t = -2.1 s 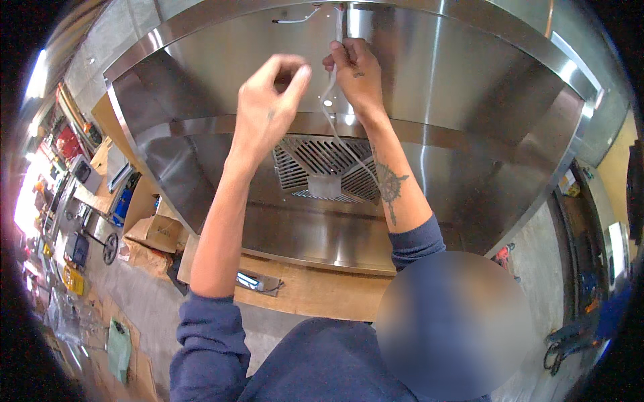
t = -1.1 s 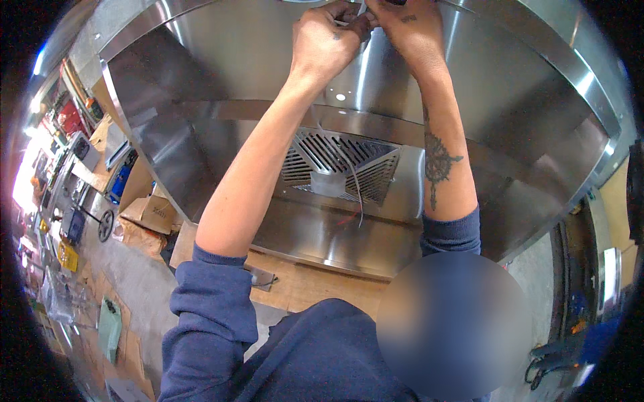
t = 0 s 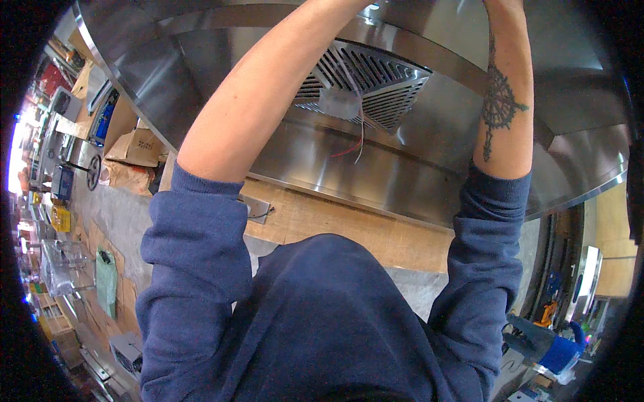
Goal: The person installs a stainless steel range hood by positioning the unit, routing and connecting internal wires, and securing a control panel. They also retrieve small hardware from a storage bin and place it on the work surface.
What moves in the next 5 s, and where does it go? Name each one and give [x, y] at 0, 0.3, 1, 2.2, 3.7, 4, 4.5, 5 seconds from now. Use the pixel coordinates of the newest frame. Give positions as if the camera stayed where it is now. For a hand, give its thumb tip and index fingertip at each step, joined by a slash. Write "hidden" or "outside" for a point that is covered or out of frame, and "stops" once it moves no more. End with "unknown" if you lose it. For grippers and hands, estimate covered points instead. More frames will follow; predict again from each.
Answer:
grey sleeved cable with red and white wires: [345, 68] [348, 72] [351, 78] [354, 81] [401, 49] [461, 78] [445, 87] [441, 89]
left hand: outside outside outside outside [338, 30]/[342, 24] [293, 129]/[327, 146] [301, 95]/[321, 84] [301, 86]/[307, 71]

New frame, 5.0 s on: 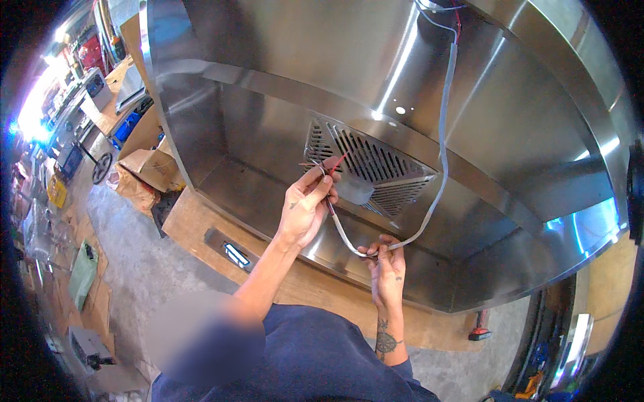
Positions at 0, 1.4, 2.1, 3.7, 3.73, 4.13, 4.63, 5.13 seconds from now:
grey sleeved cable with red and white wires: [441, 191] [452, 196] [418, 158] [393, 165] [381, 167] [422, 187] [440, 185] [433, 179]
left hand: [328, 175]/[334, 161] [354, 147]/[364, 144] [434, 64]/[425, 42] [387, 118]/[400, 102] [369, 121]/[379, 104] [312, 185]/[322, 185] [326, 183]/[326, 160] [306, 173]/[317, 158]
right hand: [383, 245]/[381, 238] [405, 237]/[409, 226] [460, 33]/[462, 28] [377, 159]/[394, 147] [359, 171]/[370, 161] [400, 207]/[388, 197] [425, 207]/[414, 198] [419, 201]/[406, 195]

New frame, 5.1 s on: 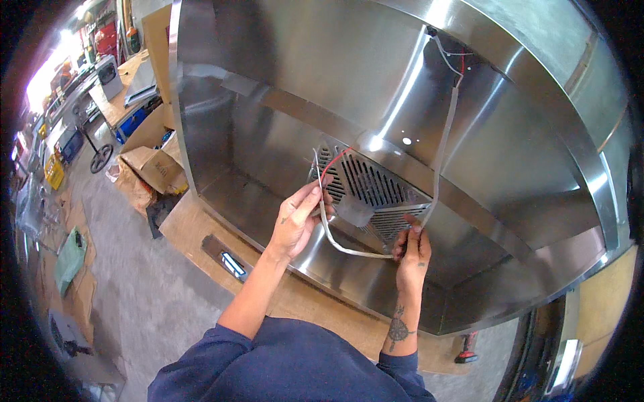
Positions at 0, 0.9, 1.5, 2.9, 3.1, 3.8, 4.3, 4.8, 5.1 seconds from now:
grey sleeved cable with red and white wires: [433, 206] [434, 206] [434, 205] [398, 196] [401, 194] [417, 180] [386, 201] [386, 204] [390, 205]
left hand: [317, 191]/[327, 178] [296, 170]/[289, 175] [309, 170]/[298, 175] [287, 170]/[280, 163] [289, 173]/[287, 161] [330, 160]/[316, 144] [425, 126]/[425, 119] [425, 135]/[424, 124] [424, 134]/[425, 122]
right hand: [417, 225]/[405, 219] [421, 225]/[410, 218] [419, 225]/[408, 219] [457, 99]/[459, 96] [454, 76]/[459, 75] [455, 73]/[459, 68] [453, 74]/[455, 70] [465, 68]/[466, 72] [462, 77]/[467, 73]

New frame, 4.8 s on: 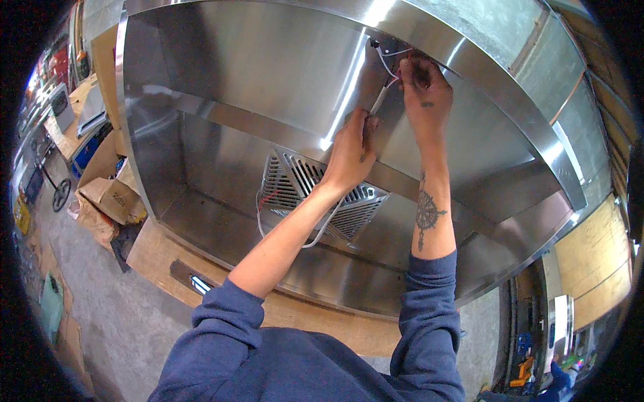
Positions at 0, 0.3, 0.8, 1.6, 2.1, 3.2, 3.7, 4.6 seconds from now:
grey sleeved cable with red and white wires: [339, 204] [343, 205] [335, 190] [344, 201] [345, 214] [375, 197] [407, 210] [416, 208]
left hand: [369, 132]/[367, 122] [368, 131]/[368, 119] [372, 141]/[368, 124] [372, 126]/[380, 139] [374, 137]/[373, 130] [299, 244]/[310, 251] [251, 200]/[262, 193] [269, 199]/[274, 185]
right hand: [404, 62]/[405, 65] [401, 72]/[406, 66] [403, 78]/[403, 66] [397, 94]/[390, 94] [390, 88]/[398, 86] [367, 193]/[357, 189] [401, 205]/[388, 205] [410, 204]/[398, 204]

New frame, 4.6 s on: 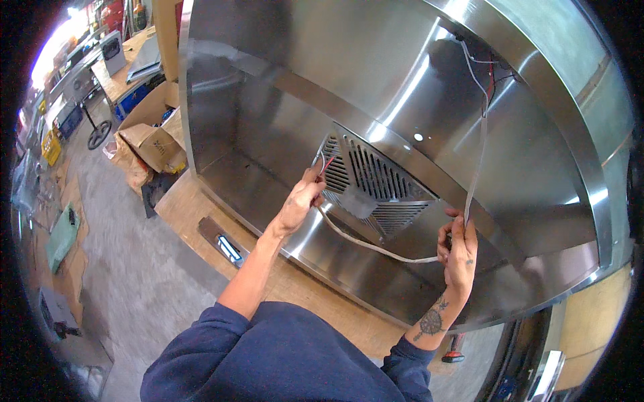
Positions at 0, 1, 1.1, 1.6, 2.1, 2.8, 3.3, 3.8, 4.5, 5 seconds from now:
grey sleeved cable with red and white wires: [466, 221] [467, 222] [466, 224] [467, 224] [470, 223] [471, 221] [472, 215] [477, 211] [447, 223] [408, 148]
left hand: [321, 177]/[328, 164] [347, 176]/[351, 169] [353, 174]/[358, 167] [377, 166]/[379, 161] [403, 137]/[401, 136] [412, 133]/[401, 132] [403, 141]/[400, 135] [394, 171]/[387, 161] [411, 144]/[400, 130] [403, 168]/[401, 157]
right hand: [461, 216]/[448, 213] [463, 218]/[451, 215] [463, 218]/[451, 215] [466, 220]/[453, 216] [473, 218]/[459, 215] [474, 217]/[461, 211] [475, 215]/[464, 208] [482, 211]/[471, 204] [490, 208]/[484, 197] [493, 195]/[485, 184]

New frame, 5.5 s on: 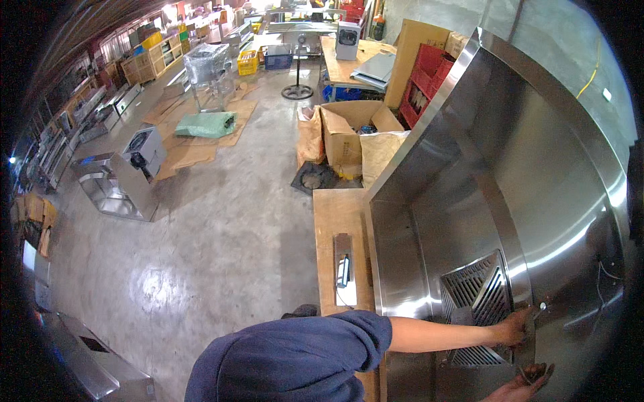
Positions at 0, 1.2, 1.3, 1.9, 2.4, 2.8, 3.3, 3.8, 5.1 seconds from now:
grey sleeved cable with red and white wires: [533, 314] [562, 303] [574, 296] [574, 281] [579, 279] hidden hidden hidden hidden
left hand: [526, 332]/[539, 304] [534, 299]/[544, 288] [535, 300]/[547, 287] [529, 301]/[533, 288] [540, 300]/[543, 284] [466, 277]/[467, 262] [250, 319]/[250, 309] [232, 329]/[231, 323] [328, 312]/[334, 321]
right hand: [548, 371]/[554, 361] [556, 306]/[556, 314] [563, 303]/[565, 311] [559, 283]/[562, 294] [559, 284]/[560, 295] [546, 297]/[551, 302] [276, 376]/[274, 386] [248, 374]/[246, 387] [385, 348]/[387, 348]

